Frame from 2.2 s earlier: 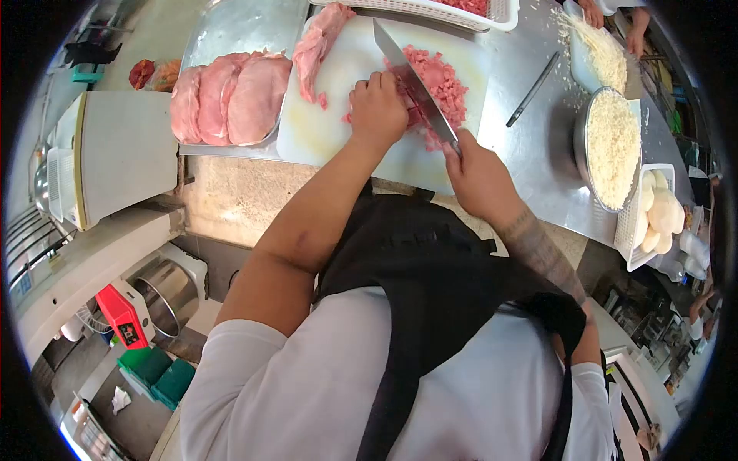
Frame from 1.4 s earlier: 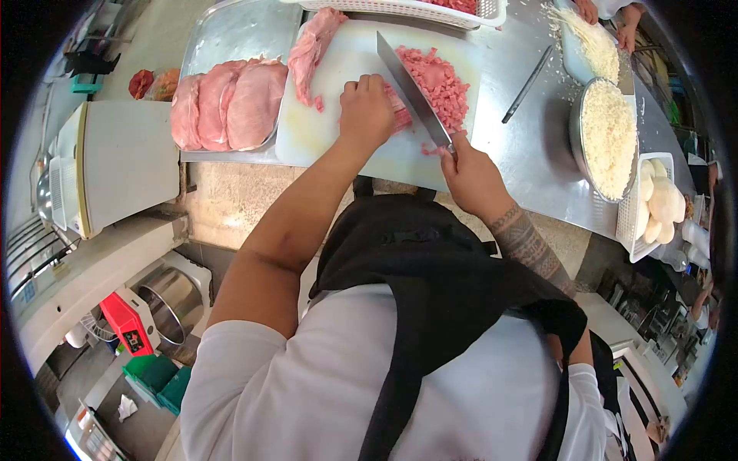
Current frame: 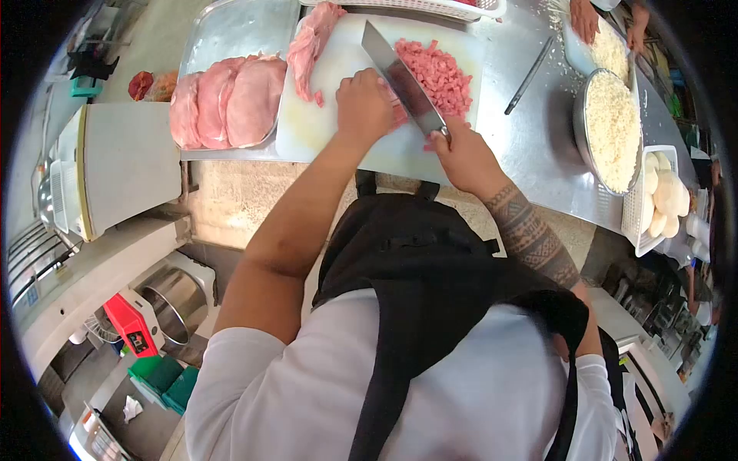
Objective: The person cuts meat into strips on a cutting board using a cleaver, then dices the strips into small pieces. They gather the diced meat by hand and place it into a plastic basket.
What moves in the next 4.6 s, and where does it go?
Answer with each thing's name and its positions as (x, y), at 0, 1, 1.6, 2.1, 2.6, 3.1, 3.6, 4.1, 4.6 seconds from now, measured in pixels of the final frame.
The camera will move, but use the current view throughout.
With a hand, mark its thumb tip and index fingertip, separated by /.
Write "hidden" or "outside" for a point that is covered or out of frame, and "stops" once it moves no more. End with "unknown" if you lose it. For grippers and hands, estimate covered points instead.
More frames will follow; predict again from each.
steel cleaver with wooden handle: (405, 82) (399, 81) (396, 86) (396, 85) (401, 90) (402, 103) (403, 96) (370, 69) (404, 112)
bunch of raw meat strips: (397, 107) (387, 109) (374, 107) (374, 107) (388, 108) (389, 110) (388, 109) (388, 112) (387, 116)
small scrap of raw meat: (318, 98) (318, 98) (339, 88) (356, 80) hidden hidden hidden hidden hidden
left hand: (381, 88)/(376, 81) (369, 86)/(365, 81) (322, 99)/(316, 100) (356, 80)/(357, 76) (373, 95)/(371, 84) (372, 97)/(372, 85) stops
right hand: (434, 135)/(442, 131) (429, 138)/(441, 138) (426, 148)/(438, 144) (427, 148)/(439, 145) (433, 151)/(443, 147) (441, 168)/(449, 158) (446, 164)/(456, 160) (405, 125)/(416, 122) (446, 180)/(455, 173)

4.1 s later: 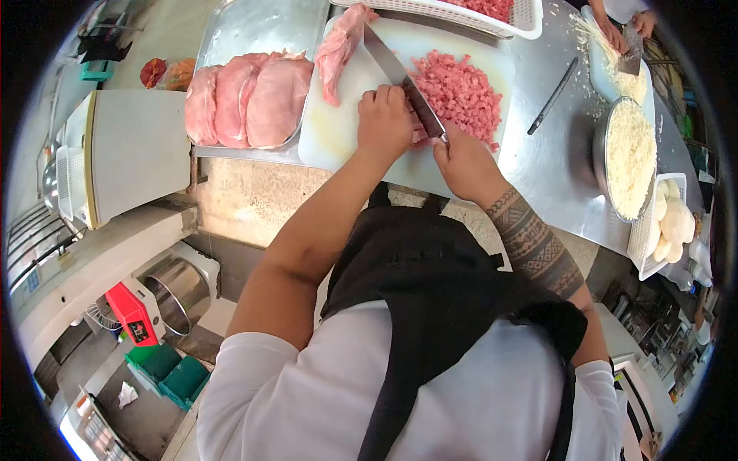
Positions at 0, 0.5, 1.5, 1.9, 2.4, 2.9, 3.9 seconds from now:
steel cleaver with wooden handle: (404, 81) (437, 131) (425, 128) (413, 93) (418, 129) (413, 111) (407, 125)
bunch of raw meat strips: (416, 124) (415, 129) (412, 129) (405, 125) (406, 131) (401, 127) (402, 134)
left hand: (402, 109)/(399, 95) (396, 110)/(396, 97) (393, 111)/(392, 97) (388, 109)/(387, 97) (385, 111)/(385, 98) (381, 114)/(381, 105) (383, 122)/(387, 111)
right hand: (436, 142)/(446, 140) (474, 205)/(482, 197) (457, 197)/(468, 189) (440, 152)/(450, 148) (451, 197)/(460, 186) (441, 178)/(452, 168) (432, 198)/(445, 192)

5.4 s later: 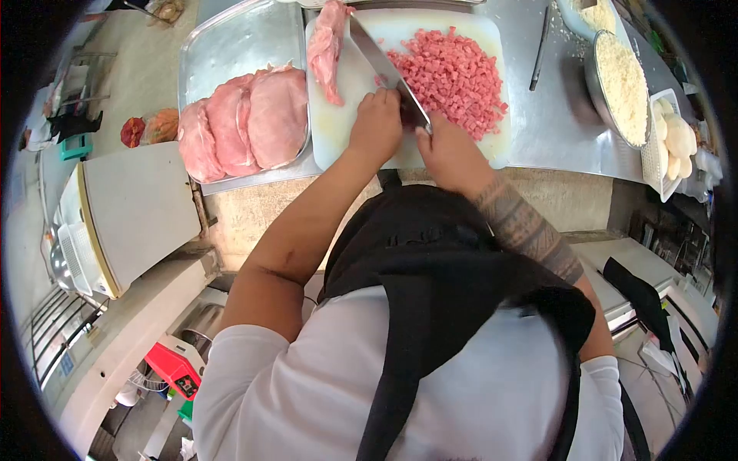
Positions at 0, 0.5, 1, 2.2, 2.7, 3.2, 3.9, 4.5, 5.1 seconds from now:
steel cleaver with wooden handle: (389, 73) (397, 92) (396, 80) (392, 87) (408, 58) (430, 104) (473, 53) (532, 78) (534, 98)
bunch of raw meat strips: (405, 113) (402, 119) (396, 116) (388, 114) hidden hidden hidden hidden hidden
pile of diced raw meat: (454, 82) (454, 82) (454, 82) (454, 82) (454, 82) (447, 67) (444, 91) (447, 84) (449, 89)
left hand: (393, 113)/(395, 102) (383, 115)/(388, 111) (385, 115)/(386, 114) (375, 120)/(379, 115) (373, 120)/(375, 104) (480, 130)/(501, 92) (429, 61)/(398, 37) (491, 172)/(488, 111) outside
right hand: (420, 131)/(431, 128) (435, 150)/(445, 143) (428, 141)/(440, 139) (416, 148)/(429, 147) (436, 130)/(449, 128) (520, 138)/(517, 129) (515, 107)/(512, 90) (559, 122)/(555, 126) (550, 149)/(543, 137)

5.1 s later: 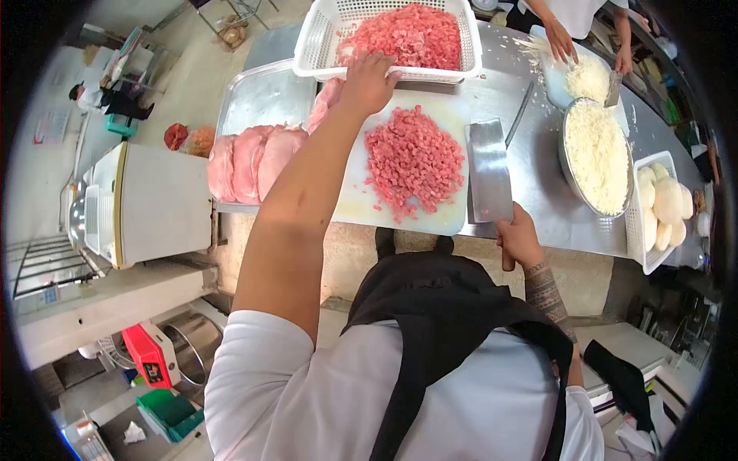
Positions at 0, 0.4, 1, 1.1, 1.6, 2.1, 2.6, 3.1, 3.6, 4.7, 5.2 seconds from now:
steel cleaver with wooden handle: (490, 172) (488, 180) (489, 172) (487, 169) (480, 162) (457, 174) (429, 166) (438, 94) (487, 191) (476, 177) (439, 147)
pile of diced raw meat: (414, 161) (414, 161) (417, 160) (415, 159) (414, 159) (414, 160) (410, 154) (415, 70) (399, 137) (411, 168) (405, 156)
left hand: (401, 74)/(391, 56) (400, 79)/(391, 69) (416, 201)/(419, 150) (417, 226)/(423, 179) (453, 207)/(442, 163) (453, 202)/(441, 161) (447, 199)/(434, 162) (445, 96)/(433, 55) (399, 79)/(397, 61) (447, 153)/(449, 122) (386, 143)/(378, 116)
right hand: (500, 219)/(497, 209) (491, 226)/(489, 217) (505, 218)/(501, 209) (503, 213)/(500, 206) (488, 207)/(487, 199) (457, 218)/(455, 207) (441, 228)/(435, 216) (437, 131)/(432, 122) (481, 240)/(483, 231) (466, 222)/(469, 215) (456, 188)/(453, 177)

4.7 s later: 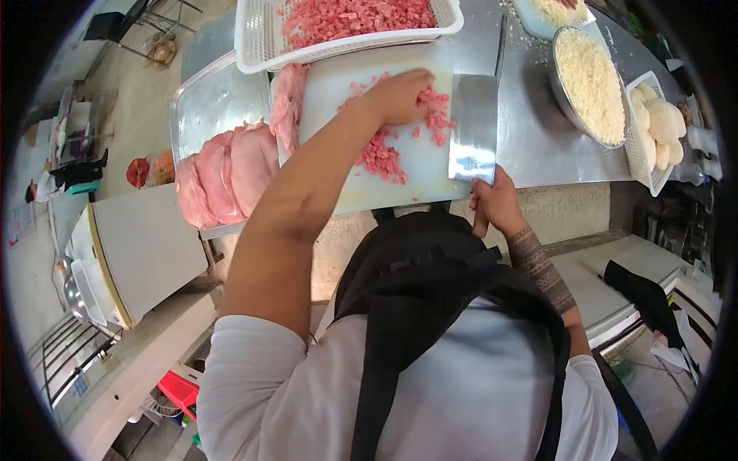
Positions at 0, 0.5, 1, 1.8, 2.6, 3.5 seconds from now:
steel cleaver with wooden handle: (474, 129) (427, 105) (438, 129) (399, 140) (455, 139) (391, 122)
pile of diced raw meat: (398, 133) (387, 121) (403, 135) (386, 128) (366, 13) (366, 13)
left hand: (438, 109)/(430, 74) (366, 114)/(348, 86) (416, 206)/(407, 147) (427, 167)/(396, 126) (375, 1)/outside (394, 148)/(373, 103)
right hand: (475, 179)/(475, 171) (458, 146)/(449, 134) (478, 165)/(469, 150) (416, 200)/(412, 187) (470, 195)/(468, 189) (402, 173)/(407, 163)

